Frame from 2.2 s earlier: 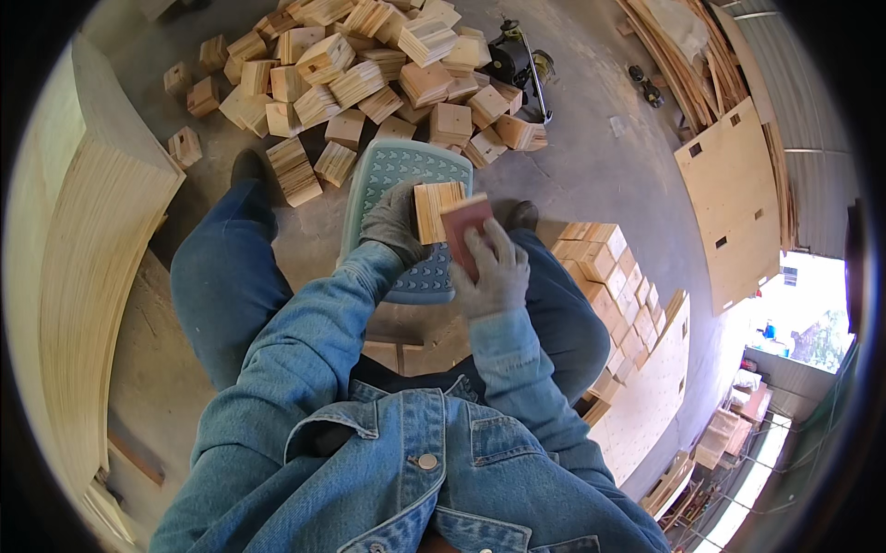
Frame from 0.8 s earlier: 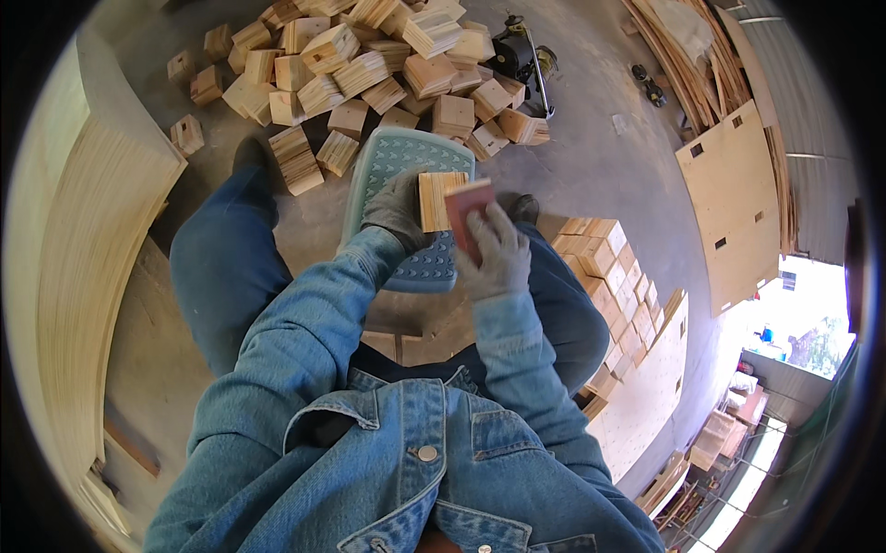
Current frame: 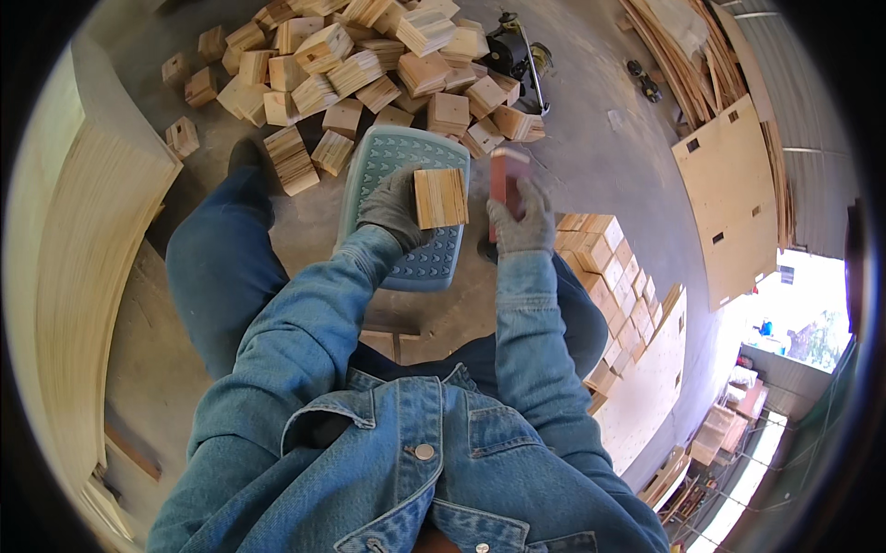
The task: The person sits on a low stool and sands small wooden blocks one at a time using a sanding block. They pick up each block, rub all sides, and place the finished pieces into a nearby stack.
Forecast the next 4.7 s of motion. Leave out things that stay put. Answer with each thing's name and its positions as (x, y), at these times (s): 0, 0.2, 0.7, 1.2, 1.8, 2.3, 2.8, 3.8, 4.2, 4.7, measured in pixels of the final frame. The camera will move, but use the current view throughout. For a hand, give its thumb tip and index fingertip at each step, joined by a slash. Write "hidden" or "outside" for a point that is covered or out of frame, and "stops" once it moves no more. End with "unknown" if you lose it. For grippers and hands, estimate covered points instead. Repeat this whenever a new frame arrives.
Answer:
red sanding block: (508, 187) (489, 241) (423, 218) (441, 232) stops
wooden block: (440, 198) (441, 193) (393, 180) (417, 216) (426, 294) (436, 275) (694, 301) (573, 280) (574, 277) (575, 272)
left hand: (431, 223)/(422, 170) (433, 225)/(416, 164) (382, 189)/(376, 168) (390, 222)/(404, 177) (374, 260)/(409, 226) (387, 232)/(434, 221) (374, 181)/(380, 189) (345, 205)/(351, 202) (337, 200)/(337, 195) (329, 205)/(329, 195)
right hand: (490, 206)/(519, 182) (477, 253)/(502, 232) (418, 249)/(436, 213) (481, 242)/(488, 208) (471, 297)/(431, 254) (453, 293)/(439, 248) (686, 324)/(677, 292) (567, 283)/(557, 280) (566, 276)/(561, 275) (567, 270)/(556, 271)

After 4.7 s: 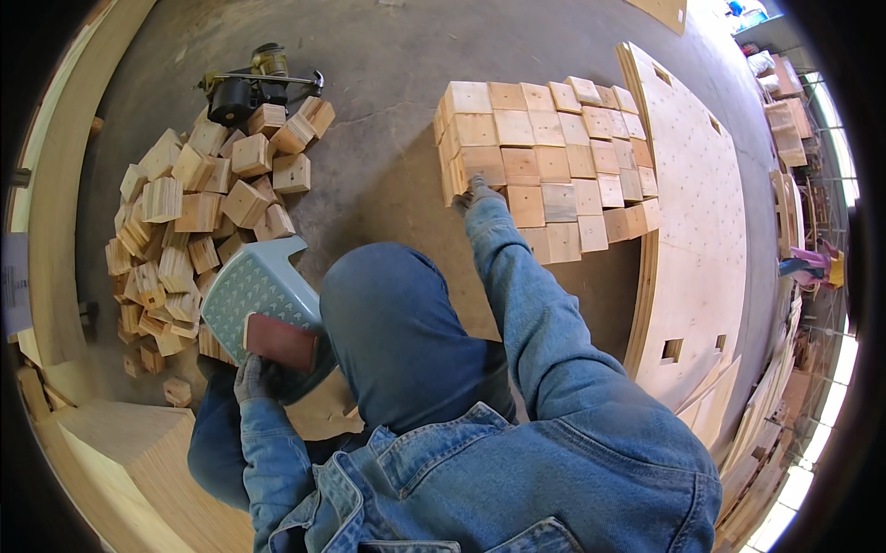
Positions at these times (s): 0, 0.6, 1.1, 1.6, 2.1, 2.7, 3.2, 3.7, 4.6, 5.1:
red sanding block: (280, 341) (280, 341) (280, 341) (271, 358) (266, 340) (276, 332) (288, 337) (294, 342) (291, 303) (298, 294)
wooden block: (228, 319) (228, 319) (228, 319) (228, 319) (228, 319) (228, 319) (228, 319) (232, 310) (224, 355) (241, 326)
left hand: (256, 357)/(252, 349) (256, 352)/(254, 343) (241, 354)/(241, 349) (251, 366)/(243, 357) (235, 364)/(227, 357) (225, 338)/(214, 342) (250, 316)/(221, 312) (250, 313)/(220, 305) (237, 346)/(198, 336) (275, 332)/(218, 301)
right hand: (475, 173)/(470, 182) (456, 235)/(453, 240) (468, 146)/(466, 136) (271, 337)/(257, 297) (285, 362)/(261, 303) (302, 358)/(276, 305) (303, 367)/(279, 308) (309, 371)/(279, 314) (295, 325)/(294, 262) (301, 319)/(304, 256)

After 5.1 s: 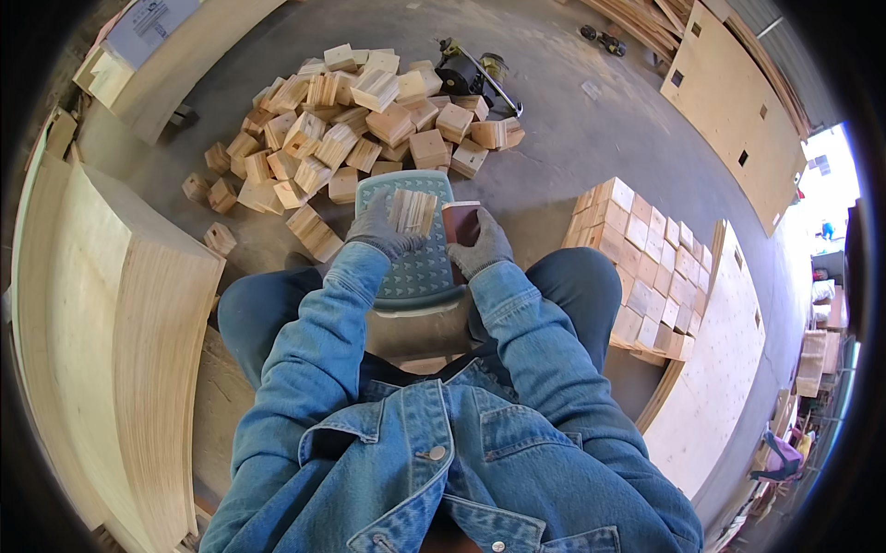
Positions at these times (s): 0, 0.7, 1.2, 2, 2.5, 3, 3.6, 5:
red sanding block: (461, 231) (464, 231) (520, 218) (470, 218) (436, 220) (434, 223) (438, 243) (438, 238)
wooden block: (411, 214) (425, 222) (447, 204) (412, 215) (418, 218) stops
left hand: (419, 243)/(381, 189) (422, 242)/(409, 204) (440, 233)/(434, 179) (415, 225)/(408, 197) (430, 241)/(405, 199) (432, 237)/(416, 201) (430, 237)/(414, 202) (428, 229)/(416, 204)
right hand: (448, 249)/(479, 210) (456, 255)/(483, 207) (502, 230)/(540, 199) (461, 245)/(491, 198) (431, 255)/(439, 209) (432, 253)/(435, 212) (440, 275)/(437, 234) (439, 272)/(438, 232)

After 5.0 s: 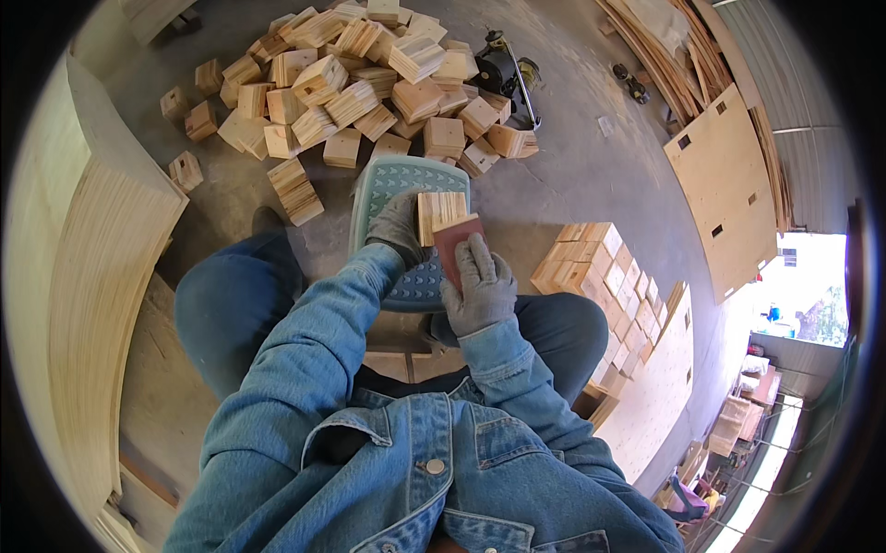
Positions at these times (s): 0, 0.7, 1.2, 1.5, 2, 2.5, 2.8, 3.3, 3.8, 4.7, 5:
red sanding block: (460, 249) (455, 252) (441, 211) (432, 242) (437, 215) (456, 171) (465, 215) (480, 178) (467, 243) (445, 220) (454, 182)
left hand: (437, 227)/(432, 197) (443, 232)/(437, 196) (440, 215)/(439, 191) (417, 200)/(430, 189) (438, 229)/(431, 196) (441, 234)/(434, 193) (440, 238)/(433, 194) (442, 238)/(435, 192) (441, 237)/(434, 194) (445, 235)/(437, 199) (446, 232)/(437, 194)
right hand: (450, 283)/(462, 243) (445, 289)/(454, 248) (432, 248)/(442, 204) (429, 281)/(433, 239) (429, 257)/(439, 212) (446, 202)/(458, 165) (453, 251)/(468, 208) (471, 204)/(483, 169) (458, 277)/(467, 238) (442, 257)/(448, 216) (442, 214)/(453, 176)

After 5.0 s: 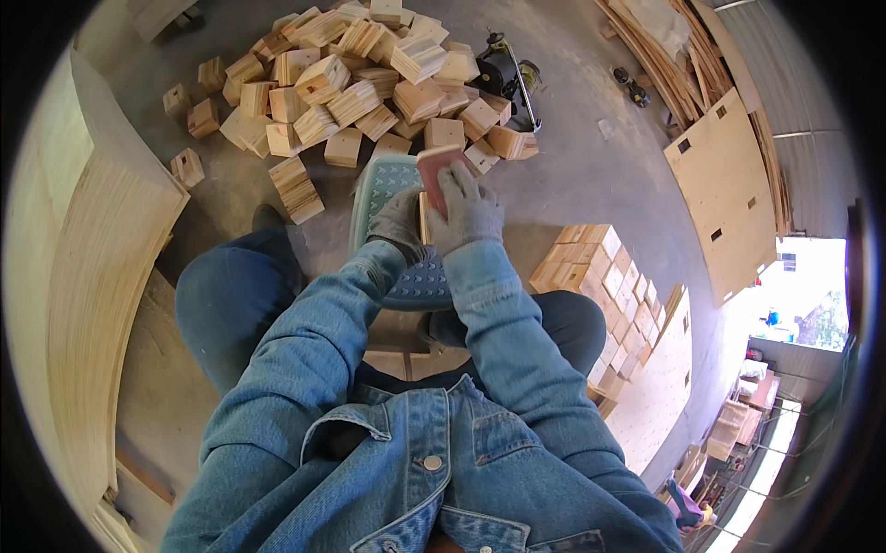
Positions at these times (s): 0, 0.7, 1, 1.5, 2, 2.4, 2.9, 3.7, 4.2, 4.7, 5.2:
red sanding block: (444, 180) (436, 167) (442, 246) (477, 181) (465, 228) (474, 203) (455, 195) (438, 199) (554, 212) (544, 221) (540, 221)
left hand: (438, 230)/(428, 192) (433, 225)/(427, 190) (436, 232)/(427, 194) (435, 238)/(425, 192) (433, 237)/(423, 195) (436, 235)/(425, 192) (433, 235)/(424, 195) (440, 236)/(432, 195) (438, 250)/(425, 190) (426, 257)/(409, 184) (428, 248)/(410, 191)
right hand: (433, 212)/(444, 174) (426, 200)/(437, 159) (435, 285)/(444, 242) (463, 206)/(479, 170) (455, 263)/(466, 222) (461, 234)/(477, 196) (446, 230)/(456, 189) (438, 236)/(445, 195) (542, 228)/(562, 202) (531, 238)/(553, 215) (527, 240)/(549, 216)

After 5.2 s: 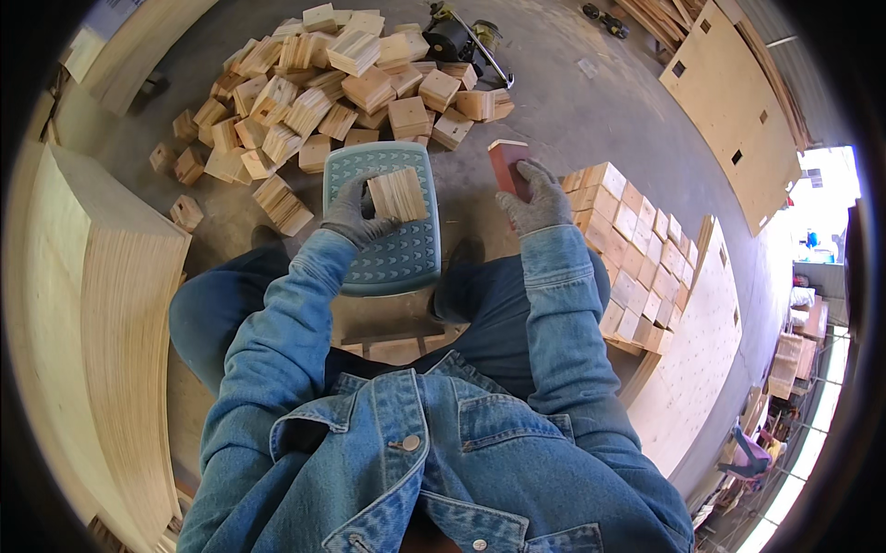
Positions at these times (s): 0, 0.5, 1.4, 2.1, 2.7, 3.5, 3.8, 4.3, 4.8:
red sanding block: (511, 173) (504, 174) (473, 188) (408, 176) (407, 170) (421, 162) (410, 185) (467, 173) (456, 186)
wooden block: (397, 196) (405, 210) (401, 183) (395, 179) (399, 177) (412, 187) (407, 194) (424, 194) (404, 186)
left hand: (400, 228)/(375, 177) (402, 243)/(382, 192) (404, 205)/(361, 162) (417, 202)/(377, 160) (415, 203)/(384, 160) (421, 215)/(399, 161) (425, 223)/(403, 162) (420, 232)/(398, 168) (398, 214)/(378, 166)
right hand: (501, 196)/(521, 165) (497, 200)/(516, 165) (468, 225)/(483, 184) (411, 215)/(407, 177) (416, 205)/(410, 166) (422, 194)/(425, 156) (416, 218)/(416, 181) (460, 205)/(469, 168) (450, 219)/(462, 178)

